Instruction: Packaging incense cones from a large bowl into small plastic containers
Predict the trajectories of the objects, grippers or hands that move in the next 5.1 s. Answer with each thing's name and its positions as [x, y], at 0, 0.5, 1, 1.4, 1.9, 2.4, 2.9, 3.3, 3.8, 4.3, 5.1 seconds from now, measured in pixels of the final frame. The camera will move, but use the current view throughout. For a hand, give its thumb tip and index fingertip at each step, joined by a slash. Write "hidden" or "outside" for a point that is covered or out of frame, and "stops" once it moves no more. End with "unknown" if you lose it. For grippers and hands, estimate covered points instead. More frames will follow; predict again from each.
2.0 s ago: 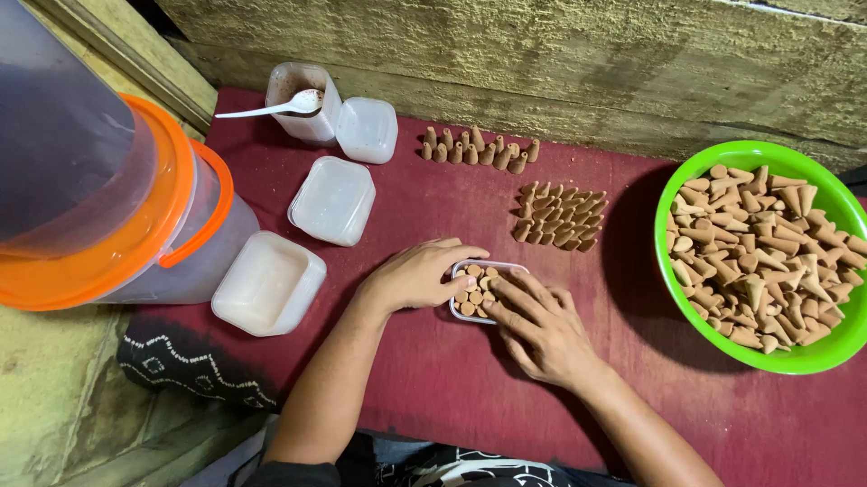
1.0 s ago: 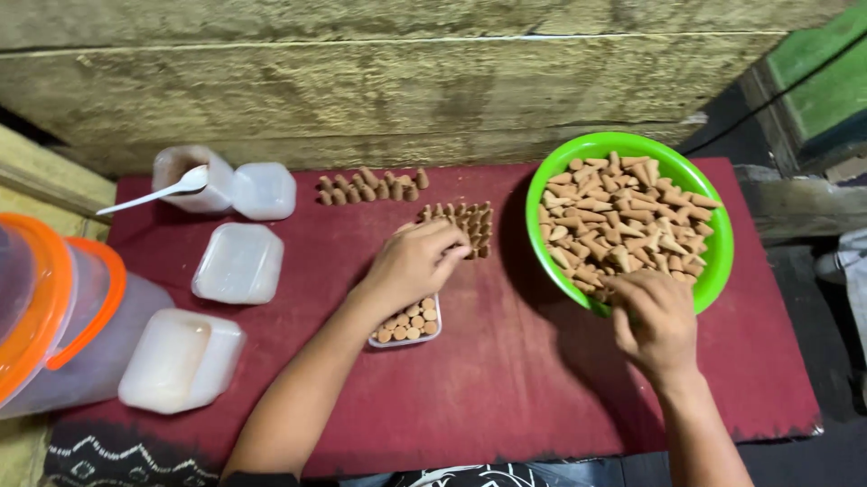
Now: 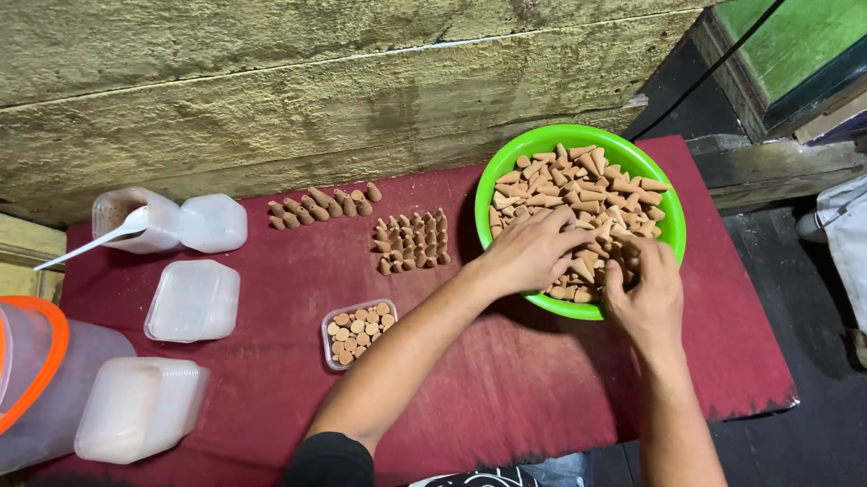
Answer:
tan incense cone: hidden hidden hidden [572, 251] [472, 261] [340, 315] hidden hidden hidden hidden hidden
left hand: [567, 264]/[582, 244] [560, 253]/[571, 238] [552, 252]/[560, 248] [469, 251]/[459, 265] [341, 277]/[343, 280] [335, 333]/[342, 303] [333, 332]/[338, 319] stops
right hand: [610, 260]/[622, 236] [601, 250]/[606, 220] [626, 235]/[638, 227] [582, 248]/[588, 235] [480, 261]/[490, 250] [349, 321]/[347, 312] [348, 331]/[347, 334] [343, 339]/[348, 339] [342, 336]/[348, 313] [349, 328]/[354, 307] [349, 333]/[356, 315]

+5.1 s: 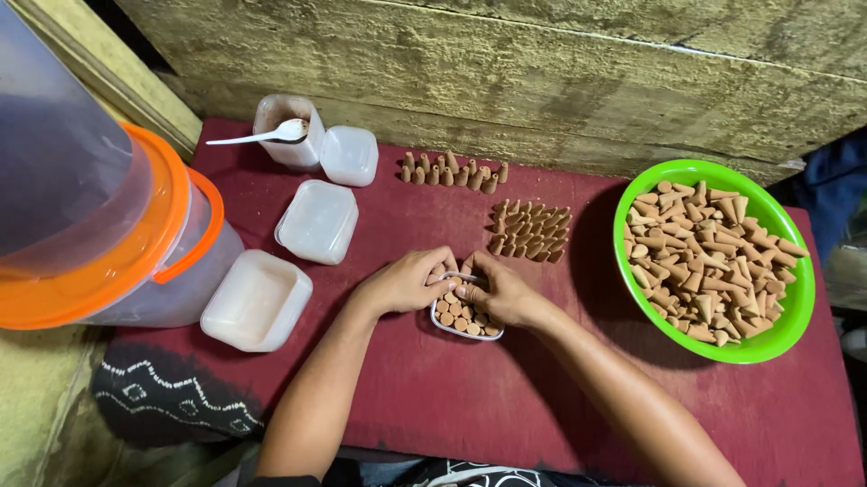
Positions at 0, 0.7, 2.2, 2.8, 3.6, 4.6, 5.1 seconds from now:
small clear plastic container of incense cones: [469, 307] [465, 291] [472, 286] [473, 288] [472, 289] [474, 291] [495, 292]
left hand: [449, 286]/[451, 274] [447, 265]/[450, 270] [454, 296]/[460, 270] [453, 313]/[464, 287] [452, 313]/[464, 292] [458, 319]/[462, 254] [470, 342]/[482, 253]
right hand: [451, 295]/[459, 281] [468, 327]/[462, 274] [500, 316]/[490, 299] [493, 317]/[480, 299] [510, 318]/[497, 303] [492, 325]/[502, 261] [508, 323]/[545, 257]

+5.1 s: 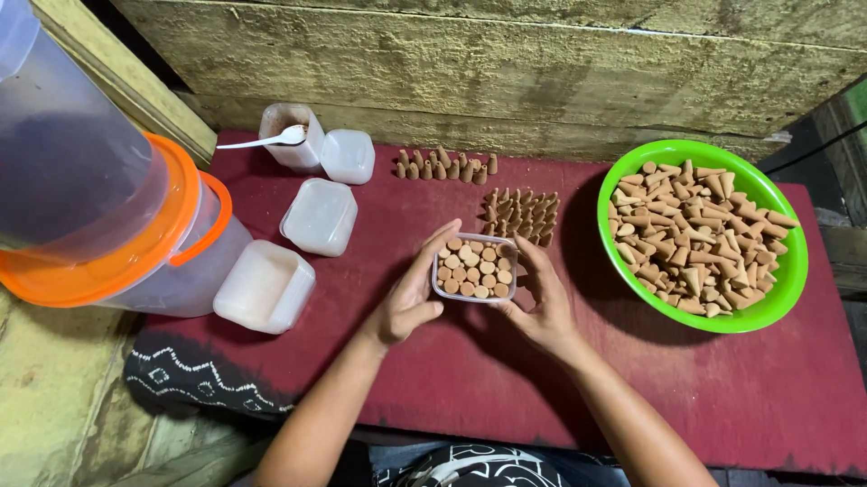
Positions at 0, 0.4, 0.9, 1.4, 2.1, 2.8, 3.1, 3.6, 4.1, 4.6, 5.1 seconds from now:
small clear plastic container of incense cones: [474, 268] [499, 266] [496, 272] [488, 267] [496, 273] stops
left hand: [450, 312]/[457, 229] [485, 262]/[492, 223] [490, 262]/[490, 239] [479, 255]/[481, 239] [487, 260]/[486, 242] [487, 260]/[487, 244] [486, 260]/[486, 243] [487, 261]/[487, 243] [486, 262]/[486, 245] [473, 247]/[488, 243] [480, 249]/[495, 246]
right hand: [494, 301]/[523, 236] [516, 282]/[541, 220] [512, 274]/[515, 236] [512, 273]/[511, 229] [511, 285]/[511, 229] [515, 266]/[515, 234] [513, 266]/[513, 234] [511, 268]/[512, 236] [510, 268]/[508, 238] [528, 258]/[511, 238] [525, 253]/[508, 240]

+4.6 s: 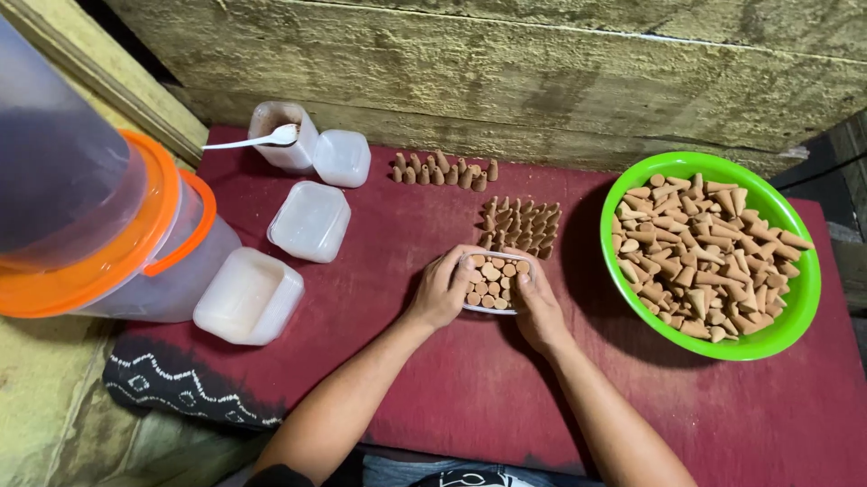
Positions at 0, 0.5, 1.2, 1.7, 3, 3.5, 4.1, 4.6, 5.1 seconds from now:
small clear plastic container of incense cones: [493, 283] [492, 291] [494, 291] [491, 276] [489, 287] [487, 289] [471, 287] stops
left hand: [468, 260]/[484, 256] [475, 263]/[491, 260] [485, 276]/[492, 259] [478, 279]/[481, 248] [473, 269]/[481, 252] [477, 273]/[480, 258] [465, 320]/[438, 231] [402, 308]/[405, 311] [334, 343]/[336, 346]
right hand: [525, 273]/[509, 249] [523, 267]/[506, 253] [505, 282]/[508, 251] [526, 278]/[520, 250] [481, 302]/[510, 246] [477, 302]/[501, 247] [480, 320]/[493, 251] [511, 291]/[512, 272] [352, 243]/[351, 233]

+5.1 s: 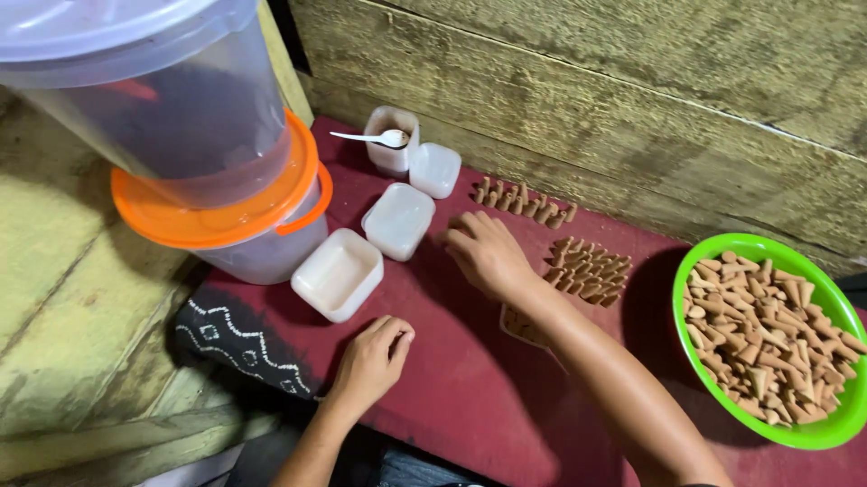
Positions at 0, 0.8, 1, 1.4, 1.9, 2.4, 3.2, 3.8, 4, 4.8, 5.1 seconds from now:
clear plastic lid: hidden [421, 210] [502, 226] [593, 265] [546, 307] [541, 316] stops
left hand: [406, 336]/[407, 339] [408, 331]/[412, 336] [428, 307]/[435, 314] [541, 273]/[538, 246] [527, 289]/[544, 276] [529, 292]/[538, 287] [524, 292]/[551, 289] [518, 293]/[546, 295] [517, 293]/[553, 294] [544, 344]/[563, 299] [541, 351]/[562, 292]
right hand: [445, 247]/[445, 238] [449, 229]/[450, 222] [531, 251]/[528, 254] [600, 304]/[598, 302] [581, 340]/[597, 295] [555, 346]/[570, 295] [571, 340]/[571, 298] [564, 343]/[563, 298] [565, 345]/[564, 299] [569, 342]/[572, 300] [562, 345]/[560, 300]

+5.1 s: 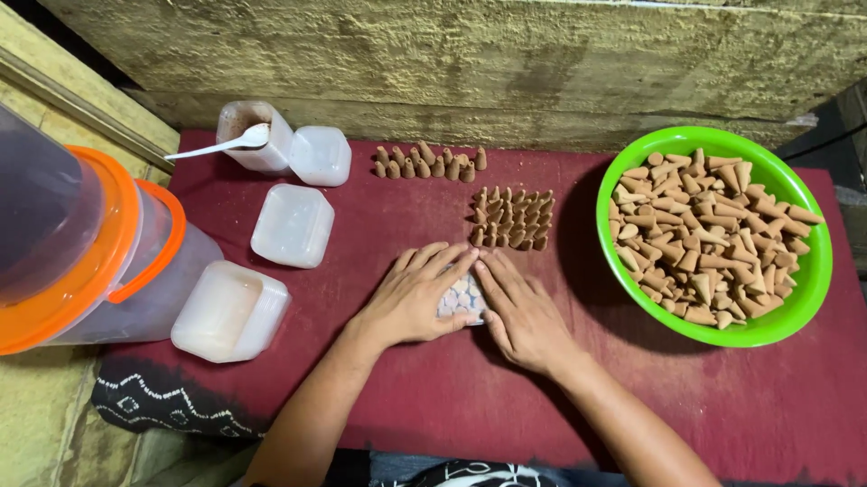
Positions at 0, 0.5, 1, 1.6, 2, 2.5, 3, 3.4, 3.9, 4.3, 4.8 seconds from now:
small clear plastic container of incense cones: [462, 296] [463, 296] [502, 282] [509, 274] [501, 259] [507, 268] [503, 273] [511, 270] [506, 281] [512, 278] [506, 290]
clear plastic lid: [462, 295] [463, 293] [502, 281] [509, 272] [501, 260] [508, 287] [503, 291] [513, 291] [508, 298] [513, 293] [503, 305]
left hand: [469, 324]/[477, 255] [465, 312]/[463, 235] [457, 256]/[483, 232] [516, 323]/[492, 216] [500, 283]/[495, 218] [492, 274]/[499, 253] [473, 273]/[493, 258] [481, 272]/[496, 262] [507, 276]/[511, 248] [493, 279]/[506, 247] [484, 270]/[512, 252]
right hand: [487, 313]/[475, 265] [483, 323]/[476, 269] [540, 325]/[562, 225] [550, 244]/[520, 225] [504, 271]/[536, 209] [506, 276]/[527, 248] [550, 272]/[522, 245] [542, 277]/[554, 225] [543, 272]/[545, 244] [545, 269]/[552, 233] [531, 282]/[531, 258]

